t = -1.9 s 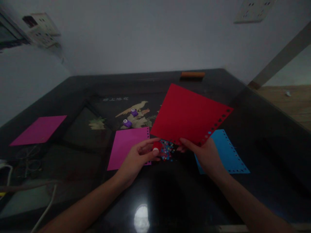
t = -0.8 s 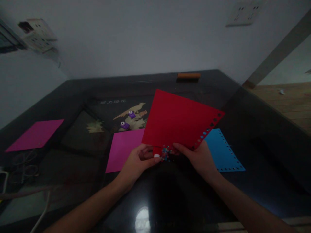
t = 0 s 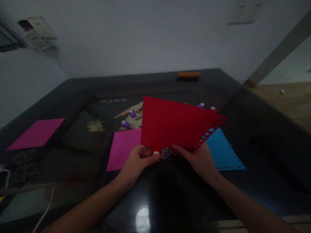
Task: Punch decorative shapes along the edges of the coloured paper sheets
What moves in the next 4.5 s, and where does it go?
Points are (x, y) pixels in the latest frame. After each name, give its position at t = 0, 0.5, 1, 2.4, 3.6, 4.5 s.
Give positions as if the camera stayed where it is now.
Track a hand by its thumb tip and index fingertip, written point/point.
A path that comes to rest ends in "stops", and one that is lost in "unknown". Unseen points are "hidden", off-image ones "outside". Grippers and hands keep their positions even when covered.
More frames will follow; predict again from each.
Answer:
left hand: (162, 153)/(161, 146) (159, 148)/(158, 141) stops

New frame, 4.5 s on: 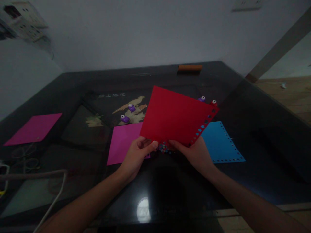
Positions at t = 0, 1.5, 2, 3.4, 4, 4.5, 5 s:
red paper sheet: (175, 116) (175, 116) (175, 117) (176, 117) (176, 116) (184, 111) (187, 108)
red craft punch: (155, 141) (155, 141) (155, 142) (155, 141) (158, 141) (156, 142) (159, 147)
left hand: (160, 142)/(159, 137) (160, 142)/(158, 138) (159, 142)/(159, 134) (159, 141)/(160, 135) (162, 142)/(162, 135) (161, 148)/(161, 137) (157, 153)/(166, 139)
right hand: (171, 139)/(172, 132) (171, 140)/(171, 133) (170, 140)/(172, 132) (171, 140)/(171, 130) (172, 138)/(171, 131) (176, 134)/(177, 130) (179, 132)/(180, 126)

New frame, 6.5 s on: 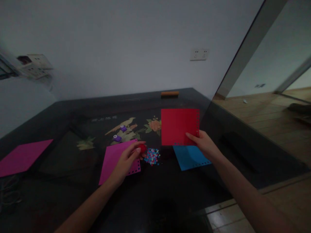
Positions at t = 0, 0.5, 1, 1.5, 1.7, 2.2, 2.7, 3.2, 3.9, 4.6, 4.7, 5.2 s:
red paper sheet: (180, 127) (203, 134) (200, 135) (202, 135) (203, 133) (204, 135) (194, 137) (191, 138) (194, 143) (193, 147) stops
red craft punch: (142, 148) (144, 142) (167, 110) (172, 112) (172, 113) (173, 116) stops
left hand: (141, 148)/(145, 143) (148, 144)/(149, 138) (170, 113)/(170, 109) (176, 113)/(174, 111) unknown
right hand: (185, 133)/(183, 131) (205, 139)/(206, 135) (203, 141)/(202, 138) (204, 140)/(202, 138) (205, 140)/(203, 138) (206, 141)/(205, 138) (200, 144)/(200, 138) (204, 142)/(204, 140) (206, 144)/(207, 138) (203, 146)/(204, 139) stops

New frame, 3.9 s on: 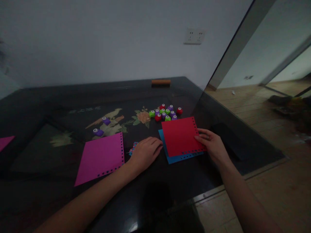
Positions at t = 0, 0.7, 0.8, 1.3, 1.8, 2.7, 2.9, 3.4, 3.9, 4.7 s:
red paper sheet: (182, 136) (180, 140) (180, 140) (181, 140) (180, 141) (180, 143) (180, 143) (182, 144) (180, 141) (180, 141)
left hand: (161, 148)/(163, 146) (164, 152)/(167, 145) (164, 152)/(167, 145) (164, 153)/(167, 147) (164, 153)/(167, 148) (163, 153)/(167, 148) (163, 153)/(167, 148) (161, 148)/(166, 143) (90, 138)/(95, 134) (90, 144)/(94, 139)
right hand: (195, 136)/(196, 130) (192, 138)/(193, 130) (192, 138)/(193, 131) (192, 138)/(193, 131) (192, 138)/(193, 130) (193, 138)/(192, 133) (193, 138)/(191, 134) (193, 138)/(192, 134) (196, 135)/(195, 131) (122, 130)/(120, 127)

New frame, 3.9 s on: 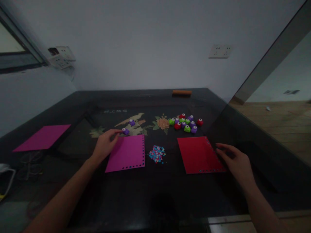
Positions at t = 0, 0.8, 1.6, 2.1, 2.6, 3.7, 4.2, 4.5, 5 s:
pink paper sheet with punched edges: (127, 153) (127, 153) (127, 152) (128, 152) (126, 147) (133, 135) (103, 120) (95, 119) (91, 118)
left hand: (120, 135)/(124, 132) (120, 140)/(122, 136) (125, 147)/(124, 136) (125, 145)/(122, 137) (119, 134)/(117, 131) (135, 155)/(132, 161) (118, 133)/(120, 138) (115, 131)/(117, 133) (113, 130)/(116, 131)
right hand: (218, 150)/(217, 145) (146, 132)/(144, 130) (140, 145)/(140, 136) (140, 143)/(143, 142) (138, 136)/(142, 138) (143, 121)/(147, 125) (143, 126)/(144, 130) (135, 125)/(137, 124) (130, 124)/(134, 122)

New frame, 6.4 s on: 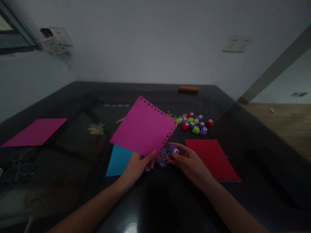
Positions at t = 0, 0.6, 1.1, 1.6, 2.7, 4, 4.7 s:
pink paper sheet with punched edges: (144, 128) (146, 131) (146, 130) (149, 134) (151, 136) (152, 139) (152, 141)
purple craft punch: (173, 150) (169, 154) (169, 155) stops
left hand: (157, 150)/(158, 159) (159, 155)/(159, 163) (157, 156)/(157, 166) (158, 159)/(157, 170) (160, 161)/(161, 172) stops
right hand: (172, 154)/(170, 145) (168, 158)/(166, 150) (167, 160)/(166, 151) (165, 164)/(165, 153) (164, 162)/(164, 153) (165, 162)/(165, 155) (165, 162)/(165, 155)

